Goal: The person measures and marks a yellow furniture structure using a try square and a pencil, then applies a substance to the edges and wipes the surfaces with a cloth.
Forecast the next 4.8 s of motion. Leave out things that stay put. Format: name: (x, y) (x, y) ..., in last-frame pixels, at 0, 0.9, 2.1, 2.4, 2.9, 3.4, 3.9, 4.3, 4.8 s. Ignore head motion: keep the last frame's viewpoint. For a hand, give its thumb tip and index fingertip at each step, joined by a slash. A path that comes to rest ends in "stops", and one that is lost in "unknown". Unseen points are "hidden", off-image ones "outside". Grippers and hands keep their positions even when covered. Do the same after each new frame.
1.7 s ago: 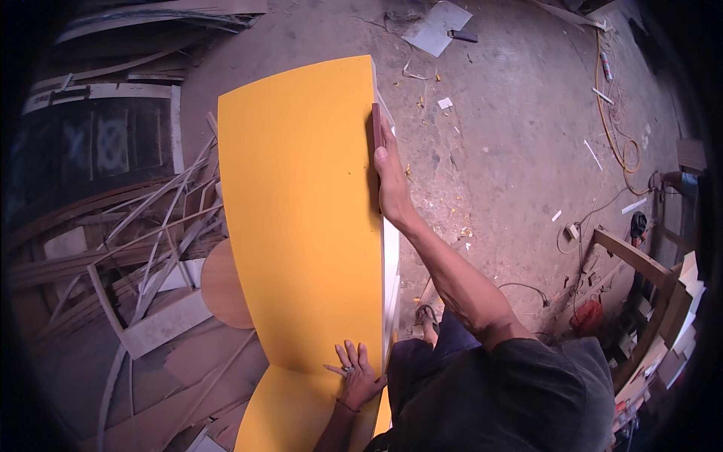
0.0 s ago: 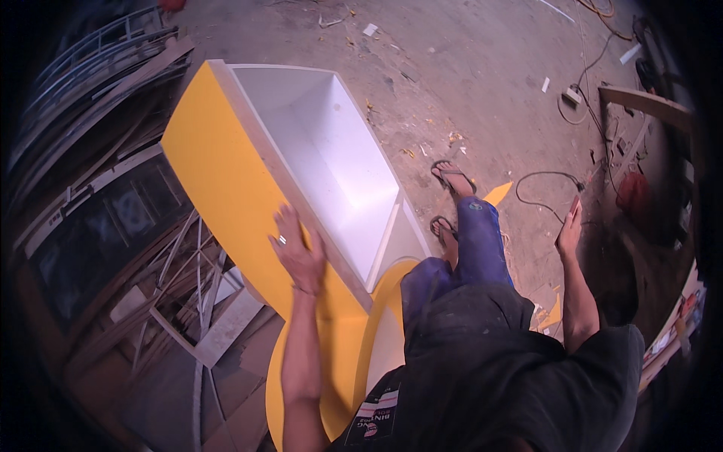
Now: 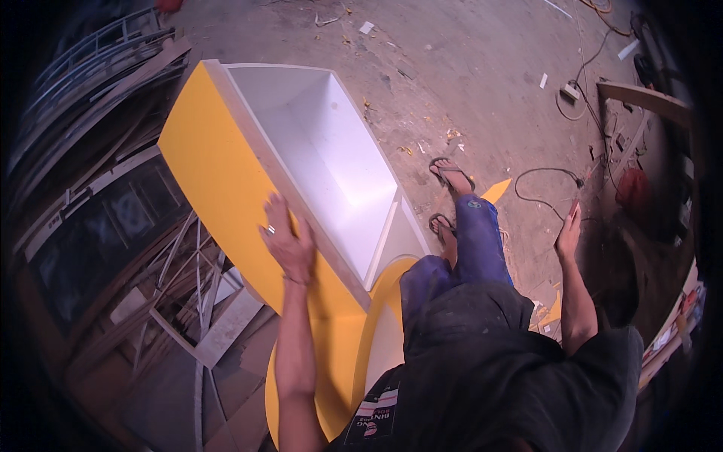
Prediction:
reddish-brown sanding block: (572, 219) (550, 274) (545, 266) (544, 272) (552, 265) (547, 164) (231, 82) (212, 55) (209, 48)
left hand: (302, 220)/(280, 197) (264, 151)/(257, 125) (355, 275)/(321, 253) (296, 202)/(274, 176) (231, 98)/(220, 80) (212, 59)/(211, 58) (194, 103)/(180, 102) (200, 102)/(189, 102) (200, 99)/(189, 101)
right hand: (567, 214)/(576, 203) (549, 271)/(557, 265) (544, 265)/(554, 255) (543, 267)/(551, 255) (552, 261)/(559, 250) (550, 144)/(546, 147) (225, 77)/(237, 61) (208, 64)/(225, 48) (205, 60)/(222, 44)

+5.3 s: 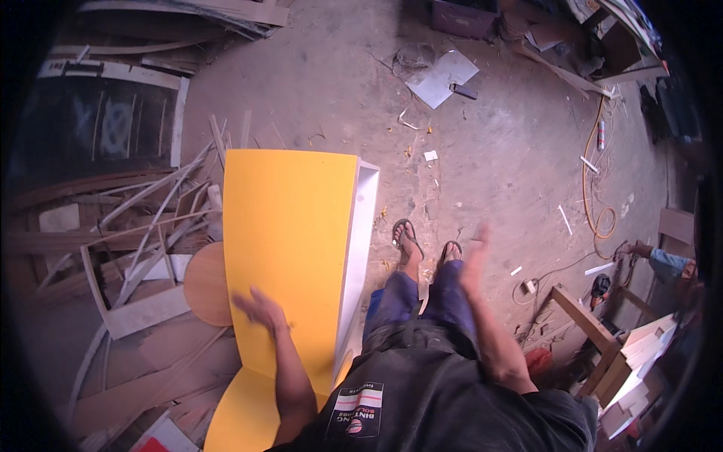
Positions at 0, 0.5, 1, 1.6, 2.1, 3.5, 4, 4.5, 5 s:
reddish-brown sanding block: (479, 244) (527, 320) (542, 305) (563, 267) (553, 296) (501, 382) (540, 347) (503, 376) (528, 318)
left hand: (256, 280)/(237, 288) (488, 228)/(490, 212) (249, 261)/(227, 266) (296, 326)/(276, 329) (408, 287)/(397, 277) (234, 275)/(216, 276) (424, 330)/(431, 312) (296, 291)/(267, 280) (330, 316)/(319, 289)
right hand: (461, 249)/(471, 233) (534, 311)/(542, 306) (545, 296)/(551, 288) (567, 262)/(571, 245) (555, 293)/(558, 282) (499, 382)/(505, 377) (538, 351)/(546, 341) (502, 375)/(506, 371) (530, 319)/(534, 310)

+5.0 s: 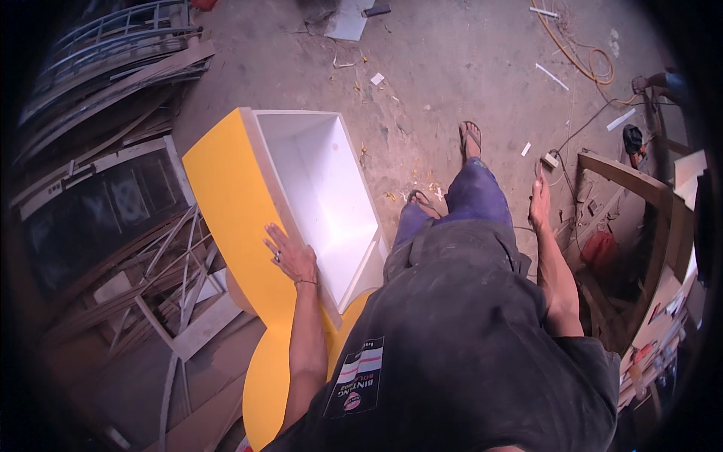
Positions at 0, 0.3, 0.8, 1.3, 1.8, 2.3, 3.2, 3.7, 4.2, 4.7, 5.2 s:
reddish-brown sanding block: (538, 183) (546, 185) (561, 190) (553, 132) (460, 22) (290, 5) (216, 136) (192, 162) (183, 169) (185, 168) (196, 164)
left hand: (302, 246)/(275, 223) (288, 237)/(255, 223) (239, 137)/(224, 127) (240, 124)/(234, 120) (249, 114)/(245, 116) (234, 129)/(214, 145) (201, 177)/(196, 185) stops
right hand: (538, 183)/(541, 172) (548, 176)/(547, 170) (561, 183)/(560, 182) (548, 119)/(550, 122) (448, 13)/(457, 16) (275, 2)/(285, 8) (223, 136)/(209, 139) (196, 161)/(194, 160) (189, 169)/(188, 169) (190, 168)/(189, 168) (202, 165)/(201, 164)

